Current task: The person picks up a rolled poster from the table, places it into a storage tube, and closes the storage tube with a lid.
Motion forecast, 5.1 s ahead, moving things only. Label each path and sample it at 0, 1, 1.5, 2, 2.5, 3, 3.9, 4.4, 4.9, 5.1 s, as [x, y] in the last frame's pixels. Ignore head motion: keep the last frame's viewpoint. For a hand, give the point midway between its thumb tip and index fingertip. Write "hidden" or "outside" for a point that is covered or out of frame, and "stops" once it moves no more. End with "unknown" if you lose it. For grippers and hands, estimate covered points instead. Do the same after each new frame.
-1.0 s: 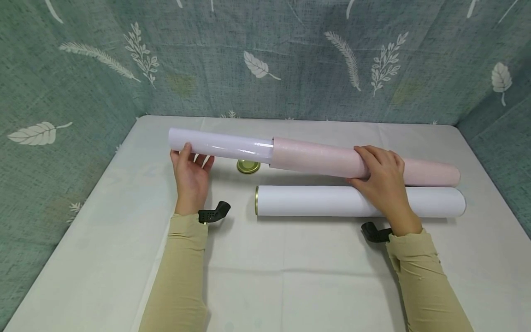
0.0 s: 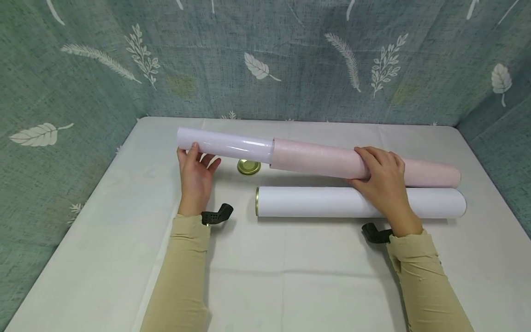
rolled white poster: [226, 146] [229, 145] [232, 146] [234, 146] [235, 146] [237, 147] [239, 148] stops
left hand: [185, 141] [192, 141] [196, 141] [199, 141] [201, 142] [204, 143] stops

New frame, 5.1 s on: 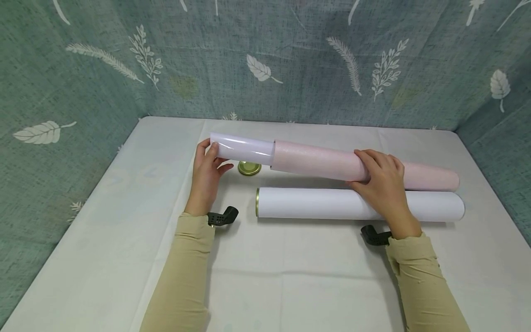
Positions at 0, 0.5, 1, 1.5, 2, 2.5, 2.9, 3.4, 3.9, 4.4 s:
rolled white poster: [242, 149] [244, 149] [246, 150] [249, 151] [252, 152] [256, 153] [258, 154] [261, 154] [263, 155] [266, 155]
left hand: [207, 142] [210, 143] [213, 143] [219, 145] [226, 148] [233, 150] [237, 153] [242, 155] [245, 157] [248, 159]

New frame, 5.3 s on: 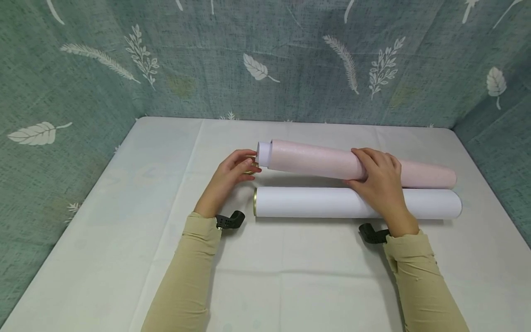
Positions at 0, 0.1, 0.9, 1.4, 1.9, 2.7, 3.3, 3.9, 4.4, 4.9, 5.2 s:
gold metal lid: [253, 163] [253, 163] [253, 163] [253, 163] [253, 163] [253, 163] [250, 166] [248, 165] [253, 167] [253, 178] [253, 178]
left hand: [245, 158] [244, 157] [249, 159] [253, 160] [256, 161] [247, 156] [238, 153] [245, 161] [249, 171] stops

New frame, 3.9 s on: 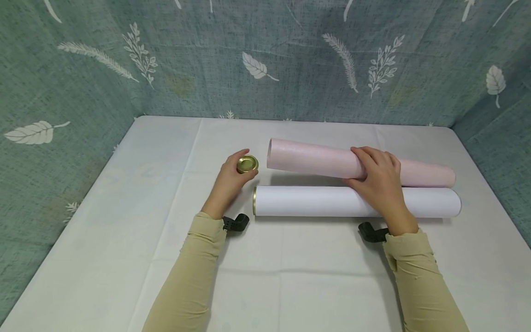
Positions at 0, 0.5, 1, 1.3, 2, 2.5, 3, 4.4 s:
gold metal lid: [247, 164] [252, 166] [252, 177] [253, 177] [248, 176] [242, 170] [240, 166] [239, 166]
left hand: [244, 160] [248, 170] [245, 174] [248, 173] [243, 173] [239, 170] [235, 168] [237, 164]

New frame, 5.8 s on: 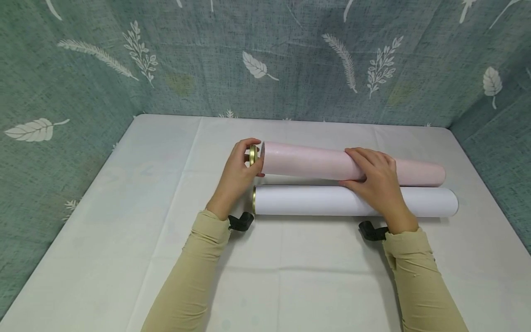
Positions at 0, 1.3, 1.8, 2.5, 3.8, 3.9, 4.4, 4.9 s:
pink storage tube: hidden [347, 165] [347, 165] [346, 166] [343, 162] [339, 160] [330, 164] [327, 162]
gold metal lid: [253, 156] [257, 153] [262, 154] [262, 156] [258, 152] [250, 151] [241, 155] [240, 154]
left hand: [252, 150] [257, 146] [262, 146] [268, 150] [262, 143] [255, 142] [241, 156] [235, 157]

